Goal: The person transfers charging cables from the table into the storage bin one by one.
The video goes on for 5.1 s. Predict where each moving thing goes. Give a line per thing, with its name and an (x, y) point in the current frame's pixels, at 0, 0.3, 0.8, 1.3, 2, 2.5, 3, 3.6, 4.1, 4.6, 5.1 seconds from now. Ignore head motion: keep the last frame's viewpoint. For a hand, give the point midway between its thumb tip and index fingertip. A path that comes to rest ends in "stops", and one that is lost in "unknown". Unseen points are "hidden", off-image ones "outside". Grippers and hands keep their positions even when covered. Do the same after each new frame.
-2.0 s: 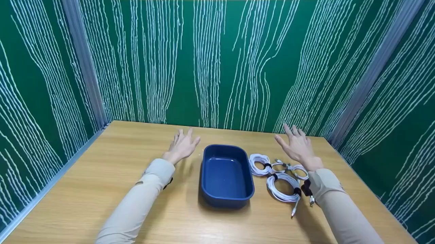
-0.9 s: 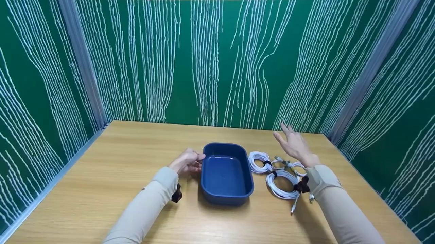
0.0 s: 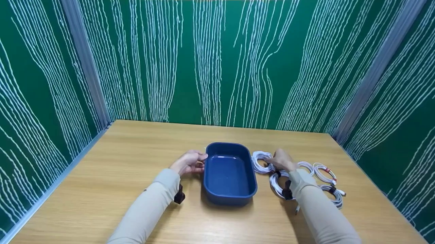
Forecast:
compact thick white cable coil: (262, 162) (262, 162) (262, 161) (263, 159) (265, 160) (268, 155) (266, 150) (256, 146) (244, 146) (235, 147) (229, 149)
right hand: (279, 160) (279, 160) (281, 156) (279, 153) (279, 154) (284, 150) (283, 144) (272, 140) (261, 140) (251, 140) (245, 142)

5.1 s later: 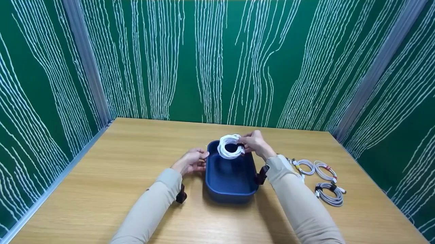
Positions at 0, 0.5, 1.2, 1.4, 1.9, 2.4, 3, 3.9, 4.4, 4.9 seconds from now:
compact thick white cable coil: (230, 146) (227, 149) (226, 163) stops
large white cable coil with two black straps: (286, 183) (286, 183) (286, 183) (286, 183) (286, 183) (286, 183) (289, 181) (288, 179) (287, 176) (287, 173)
right hand: (246, 140) (243, 143) (254, 134) (267, 136) (293, 156) (295, 172) (297, 172) (302, 169) (301, 165) (301, 163)

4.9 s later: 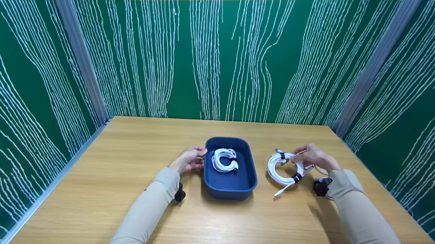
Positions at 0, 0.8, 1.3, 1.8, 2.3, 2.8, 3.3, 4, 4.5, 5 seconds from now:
large white cable coil with two black straps: (285, 168) (281, 161) (276, 157) (272, 155) (265, 152) (254, 151) (245, 152) (233, 157) (229, 160) (228, 163)
right hand: (300, 157) (296, 150) (291, 147) (287, 144) (280, 141) (269, 141) (260, 141) (247, 145) (242, 147) (240, 149)

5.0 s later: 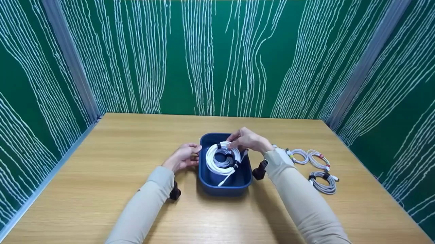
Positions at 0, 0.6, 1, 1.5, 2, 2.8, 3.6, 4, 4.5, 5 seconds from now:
large white cable coil with two black straps: (223, 159) (222, 162) (220, 162) (221, 169) stops
gray cable coil: (324, 182) (324, 182) (324, 182) (324, 182) (324, 182) (324, 182) (322, 182) (320, 179) (312, 173) (304, 168)
right hand: (236, 145) (233, 149) (232, 150) (249, 132) (295, 135) (336, 168) (332, 176) (331, 172) (323, 167) (315, 163)

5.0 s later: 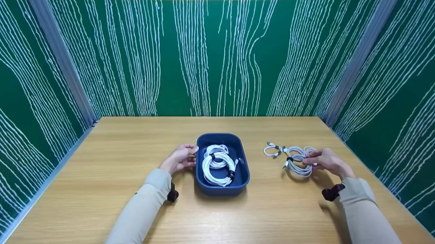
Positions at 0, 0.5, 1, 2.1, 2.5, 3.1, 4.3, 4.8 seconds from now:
gray cable coil: (299, 165) (292, 158) (281, 154) (261, 147) (253, 144) (242, 142) (223, 147) (223, 147)
right hand: (311, 159) (305, 152) (295, 147) (274, 141) (266, 139) (255, 137) (270, 127) (285, 141)

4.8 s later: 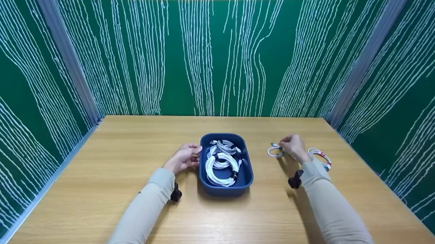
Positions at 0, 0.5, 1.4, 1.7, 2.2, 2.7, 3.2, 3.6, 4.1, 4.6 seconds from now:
small thin white cable loop: (276, 151) (275, 151) (276, 156) (276, 156) (274, 151) (269, 147) (262, 142) (256, 141) (249, 140) (240, 140)
right hand: (289, 142) (289, 148) (291, 151) (291, 150) (290, 146) (284, 141) (277, 137) (270, 135) (263, 134) (255, 133)

